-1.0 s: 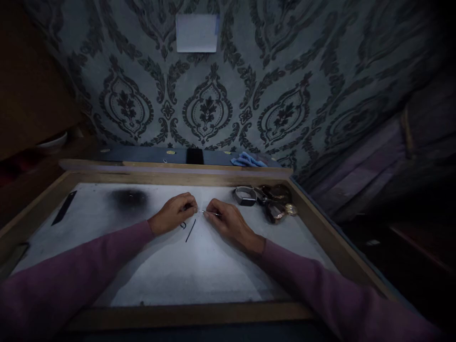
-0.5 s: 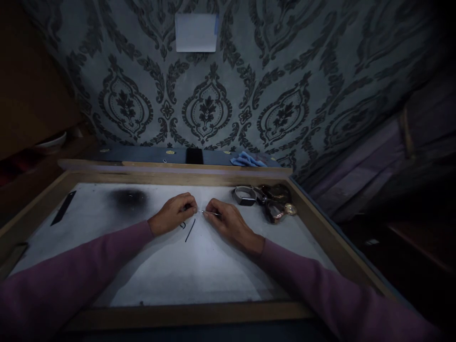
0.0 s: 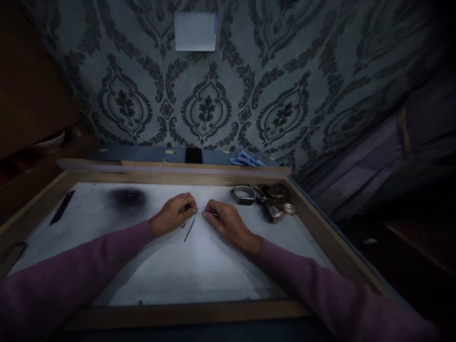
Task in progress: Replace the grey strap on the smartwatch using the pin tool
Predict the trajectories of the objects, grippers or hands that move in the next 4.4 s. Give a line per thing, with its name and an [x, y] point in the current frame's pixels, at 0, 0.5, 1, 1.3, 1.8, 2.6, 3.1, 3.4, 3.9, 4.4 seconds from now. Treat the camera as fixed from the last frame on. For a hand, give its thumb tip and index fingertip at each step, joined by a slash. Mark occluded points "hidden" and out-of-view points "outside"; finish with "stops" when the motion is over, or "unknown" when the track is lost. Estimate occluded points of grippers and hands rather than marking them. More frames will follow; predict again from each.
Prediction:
thin metal pin tool: [210, 213] [211, 209] [210, 202] [212, 202] [206, 202] [191, 212] [191, 212] [195, 209] [191, 208] [191, 205]
small silver strap piece: [197, 211] [199, 209] [199, 208] [199, 209] [193, 210] [185, 210] [187, 211] [187, 212] [187, 214] [186, 207]
left hand: [195, 209]/[193, 214] [196, 208]/[194, 212] [197, 206]/[195, 211] [195, 206]/[196, 212] [181, 207]/[188, 209] [177, 207]/[186, 209] [177, 208]/[186, 210] [179, 210]/[187, 212] [184, 214]/[186, 217] [183, 210]/[180, 217]
right hand: [205, 214]/[207, 218] [204, 209]/[204, 211] [205, 201]/[207, 203] [205, 202]/[208, 205] [195, 203]/[204, 208] [189, 213]/[189, 217] [189, 213]/[192, 218] [187, 206]/[198, 213] [184, 203]/[194, 209] [183, 200]/[190, 208]

